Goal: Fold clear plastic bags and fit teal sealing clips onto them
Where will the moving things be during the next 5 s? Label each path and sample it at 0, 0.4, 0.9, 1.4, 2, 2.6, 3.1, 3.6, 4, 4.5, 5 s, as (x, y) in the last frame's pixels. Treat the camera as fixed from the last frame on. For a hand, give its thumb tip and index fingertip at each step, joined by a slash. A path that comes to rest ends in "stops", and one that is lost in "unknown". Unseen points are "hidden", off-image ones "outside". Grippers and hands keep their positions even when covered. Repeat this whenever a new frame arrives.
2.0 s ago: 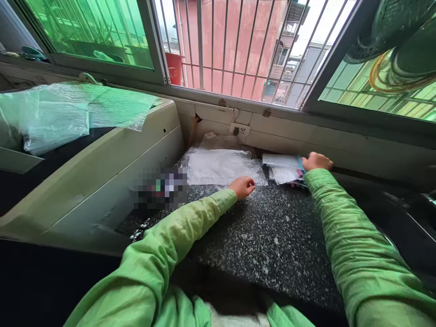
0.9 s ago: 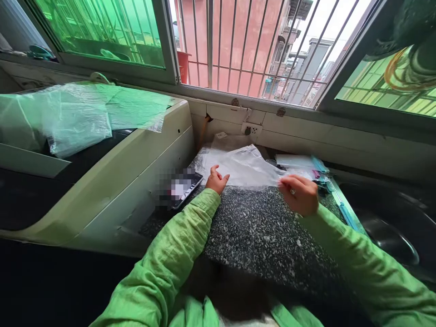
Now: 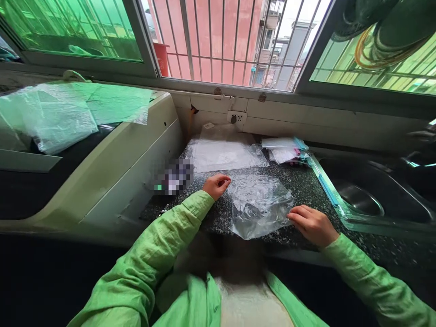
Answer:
clear plastic bag: (259, 205) (263, 206) (267, 210) (253, 214) (253, 213) (239, 208) (235, 206) (236, 208) (231, 205) stops
left hand: (230, 182)/(231, 182) (240, 202)/(239, 202) (246, 231)/(241, 230) (208, 210)/(215, 204) (226, 213)/(222, 218) (205, 215)/(204, 215) (199, 217)/(203, 212) (225, 251)/(227, 236) (210, 235)/(215, 235) (200, 243)/(204, 227) (209, 219)/(211, 211)
right hand: (292, 217)/(289, 218) (297, 223)/(294, 222) (304, 233)/(299, 233) (290, 223)/(284, 220) (239, 177)/(239, 176) (244, 168)/(243, 168) (244, 166)/(243, 166) (272, 192)/(275, 195) (271, 203)/(274, 207) (269, 189)/(274, 194) (261, 188)/(262, 190)

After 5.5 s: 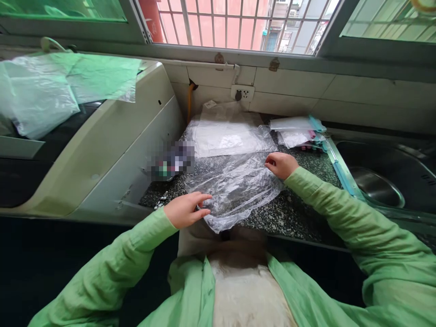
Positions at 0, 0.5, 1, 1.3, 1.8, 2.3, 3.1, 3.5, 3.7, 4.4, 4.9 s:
clear plastic bag: (235, 190) (235, 192) (234, 195) (233, 196) (236, 202) (257, 201) (241, 209) (239, 208) (238, 192) (234, 183) (240, 186)
left hand: (208, 209)/(212, 198) (231, 166)/(221, 168) (228, 171)/(222, 171) (228, 170)/(219, 170) (216, 184)/(211, 185) (215, 209)/(231, 199) (227, 209)/(231, 209) (224, 210)/(227, 207) (222, 203)/(225, 194) (218, 193)/(211, 173) (226, 203)/(229, 198)
right hand: (265, 164)/(265, 165) (268, 199)/(267, 196) (261, 195)/(264, 197) (269, 189)/(269, 190) (269, 168)/(269, 169) (276, 175)/(270, 170) (289, 230)/(285, 214) (274, 227)/(272, 223) (267, 184)/(269, 189) (257, 199)/(252, 193) (258, 203)/(257, 198)

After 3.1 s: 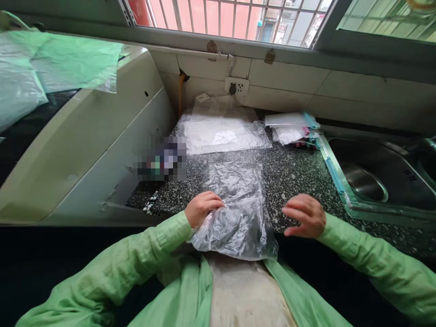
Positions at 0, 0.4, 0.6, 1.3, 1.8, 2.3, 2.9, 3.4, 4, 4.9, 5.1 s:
clear plastic bag: (235, 209) (233, 208) (233, 191) (229, 182) (235, 185) (237, 184) (233, 187) (237, 186) (233, 186) (235, 187) (235, 188)
left hand: (221, 208)/(225, 208) (218, 209)/(221, 206) (216, 202)/(218, 192) (211, 193)/(204, 172) (220, 202)/(223, 197) (224, 204)/(224, 189) (225, 199)/(222, 171) (226, 194)/(228, 180) (237, 221)/(240, 206) (240, 208)/(237, 208) (237, 208)/(234, 209)
right hand: (283, 228)/(279, 212) (268, 227)/(266, 222) (262, 183)/(263, 188) (251, 198)/(247, 191) (253, 202)/(252, 197) (255, 182)/(255, 176) (246, 195)/(244, 176) (258, 176)/(257, 168) (253, 194)/(255, 192) (236, 171)/(235, 166) (239, 173)/(240, 172)

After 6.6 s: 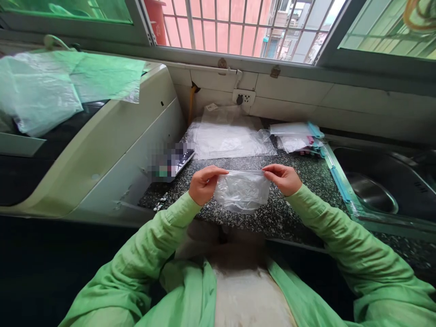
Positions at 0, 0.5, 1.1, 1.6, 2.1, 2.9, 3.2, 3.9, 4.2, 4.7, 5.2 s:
clear plastic bag: (242, 190) (248, 185) (247, 178) (245, 175) (245, 167) (243, 174) (245, 180) (245, 182) stops
left hand: (217, 176)/(228, 174) (227, 170)/(238, 173) (231, 155)/(237, 152) (237, 163)/(232, 166) (230, 155)/(227, 159) (230, 152)/(225, 159) (237, 158)/(232, 164) (237, 159)/(232, 165) (238, 159)/(234, 167) (242, 165)/(235, 172) (238, 162)/(233, 169)
right hand: (263, 173)/(261, 171) (259, 170)/(255, 167) (257, 176)/(260, 176) (257, 172)/(258, 173) (264, 163)/(266, 166) (262, 168)/(264, 171) (253, 166)/(252, 159) (245, 167)/(248, 171) (249, 169)/(252, 173) stops

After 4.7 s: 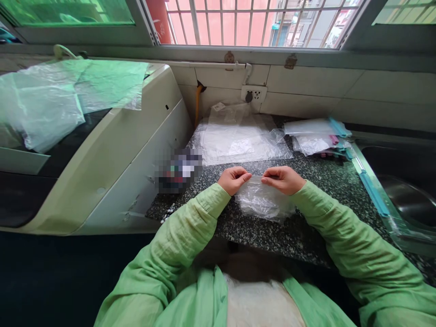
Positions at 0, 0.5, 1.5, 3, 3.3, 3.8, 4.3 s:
left hand: (254, 174)/(246, 181) (250, 171)/(244, 177) (257, 180)/(253, 184) (260, 186)/(254, 189) (260, 187)/(255, 191) (257, 183)/(252, 187) (262, 190)/(253, 193)
right hand: (261, 180)/(264, 184) (263, 179)/(266, 182) (264, 180)/(270, 184) (268, 179)/(270, 181) (268, 178)/(271, 178) (270, 168)/(274, 170) (269, 166)/(273, 169)

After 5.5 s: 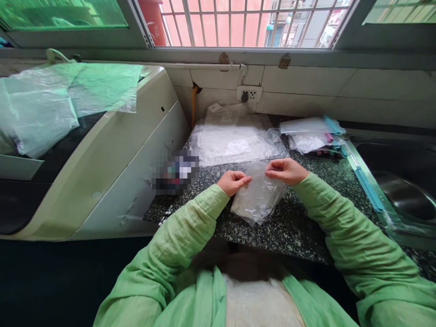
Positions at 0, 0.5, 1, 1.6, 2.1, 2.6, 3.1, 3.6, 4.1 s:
clear plastic bag: (258, 193) (260, 194) (259, 203) (257, 196) (259, 196) (260, 197) (263, 204) (263, 207) (263, 195)
left hand: (256, 179)/(246, 187) (257, 182)/(248, 189) (257, 177)/(248, 183) (251, 171)/(246, 177) (251, 170)/(244, 179) (247, 167)/(243, 178) (250, 171)/(247, 181) (257, 180)/(250, 186) (250, 172)/(246, 179)

